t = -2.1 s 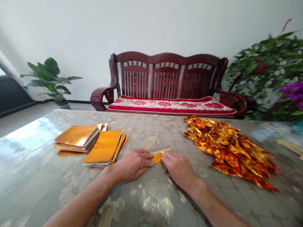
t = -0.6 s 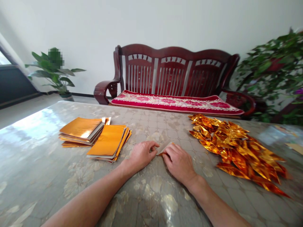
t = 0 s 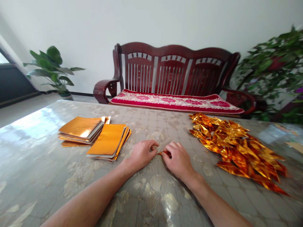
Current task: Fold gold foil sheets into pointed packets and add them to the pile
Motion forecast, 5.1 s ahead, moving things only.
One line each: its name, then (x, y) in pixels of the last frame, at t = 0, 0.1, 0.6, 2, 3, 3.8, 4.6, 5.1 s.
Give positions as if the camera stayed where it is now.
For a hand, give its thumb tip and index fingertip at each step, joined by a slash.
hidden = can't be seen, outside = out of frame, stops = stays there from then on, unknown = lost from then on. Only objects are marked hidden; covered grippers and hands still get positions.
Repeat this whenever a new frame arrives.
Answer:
left hand: (154, 150)/(158, 146) (154, 150)/(158, 146) (149, 152)/(156, 151) (158, 151)/(156, 155) (157, 151)/(155, 155) (157, 151)/(155, 154) (159, 151)/(158, 152) (160, 158)/(160, 158)

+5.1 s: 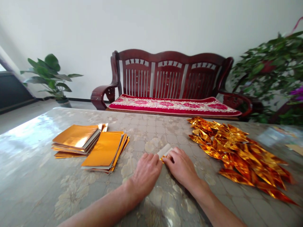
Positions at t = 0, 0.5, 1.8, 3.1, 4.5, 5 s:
gold foil sheet: (162, 156) (165, 155) (167, 157) (167, 167) (174, 175) (174, 173)
left hand: (159, 167)/(160, 167) (160, 167)/(163, 165) (157, 173)/(159, 171) (163, 188)/(174, 178) (173, 194)/(180, 188) (172, 192)/(179, 181)
right hand: (166, 156)/(170, 163) (168, 156)/(172, 163) (175, 156)/(176, 157) (170, 157)/(170, 159) (171, 156)/(170, 161) (172, 165)/(171, 164)

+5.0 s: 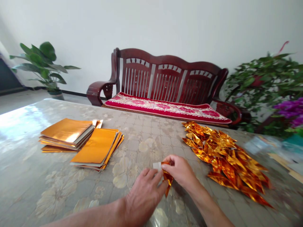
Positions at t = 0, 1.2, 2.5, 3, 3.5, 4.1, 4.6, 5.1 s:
gold foil sheet: (166, 174) (163, 181) (161, 180) (162, 180) (163, 181) (165, 180) stops
left hand: (162, 192)/(169, 182) (156, 179)/(159, 177) (153, 172)/(157, 172) (155, 167)/(158, 163) (158, 171)/(158, 169) stops
right hand: (164, 166)/(163, 165) (164, 164)/(161, 165) (163, 164)/(161, 168) (166, 166)/(160, 166) (165, 168)/(163, 171) (172, 171)/(166, 170) (173, 173)/(168, 170) (171, 171)/(164, 170)

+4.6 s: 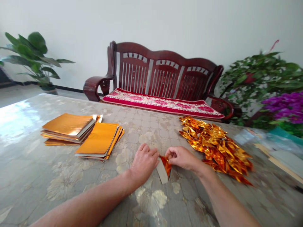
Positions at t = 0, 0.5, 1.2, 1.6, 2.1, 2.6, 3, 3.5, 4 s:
left hand: (158, 161)/(157, 158) (158, 160)/(158, 157) (156, 159)/(158, 157) (157, 157)/(157, 157) (160, 167)/(164, 161) (161, 171)/(165, 162) (159, 169)/(162, 168) (165, 173)/(163, 168) (168, 188)/(170, 182)
right hand: (171, 162)/(166, 159) (168, 160)/(163, 159) (168, 159)/(161, 160) (168, 159)/(161, 162) (172, 159)/(163, 158) (174, 160)/(168, 163) (174, 167)/(171, 166) stops

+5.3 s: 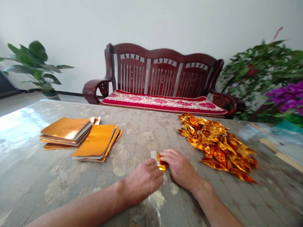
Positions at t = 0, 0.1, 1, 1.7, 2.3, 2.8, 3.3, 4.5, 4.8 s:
gold foil sheet: (160, 162) (160, 161) (159, 157) (155, 152) (154, 148) (155, 147) (154, 149) stops
left hand: (162, 180)/(159, 183) (161, 178)/(158, 181) (163, 177)/(165, 174) (150, 159)/(151, 159) (147, 151)/(151, 155) (149, 146)/(150, 147) (150, 145)/(151, 144) (150, 147)/(148, 147) (150, 149)/(147, 146)
right hand: (169, 161)/(159, 161) (167, 161)/(159, 160) (164, 160)/(160, 159) (161, 156)/(158, 156) (159, 148)/(158, 150) (159, 145)/(159, 142) (158, 146)/(159, 146) (157, 147)/(160, 146) (159, 148)/(160, 147)

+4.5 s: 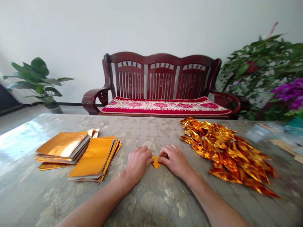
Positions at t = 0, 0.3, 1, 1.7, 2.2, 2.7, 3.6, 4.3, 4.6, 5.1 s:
gold foil sheet: (156, 162) (156, 163) (157, 153) (156, 151) (147, 159) (149, 162) (155, 158) (156, 157) (156, 158) (155, 159)
left hand: (151, 159)/(150, 160) (151, 161)/(148, 158) (151, 153)/(152, 151) (153, 146)/(153, 148) (155, 149)/(157, 149) (159, 154)/(162, 155) (158, 150)/(156, 157) (158, 148)/(156, 157) (159, 148)/(157, 156) (157, 154)/(156, 154)
right hand: (159, 159)/(162, 157) (161, 160)/(163, 159) (164, 151)/(166, 155) (162, 155)/(164, 161) (160, 152)/(160, 140) (159, 152)/(159, 155) (160, 148)/(160, 152) (161, 148)/(162, 154) (161, 149)/(159, 147) (162, 151)/(160, 155)

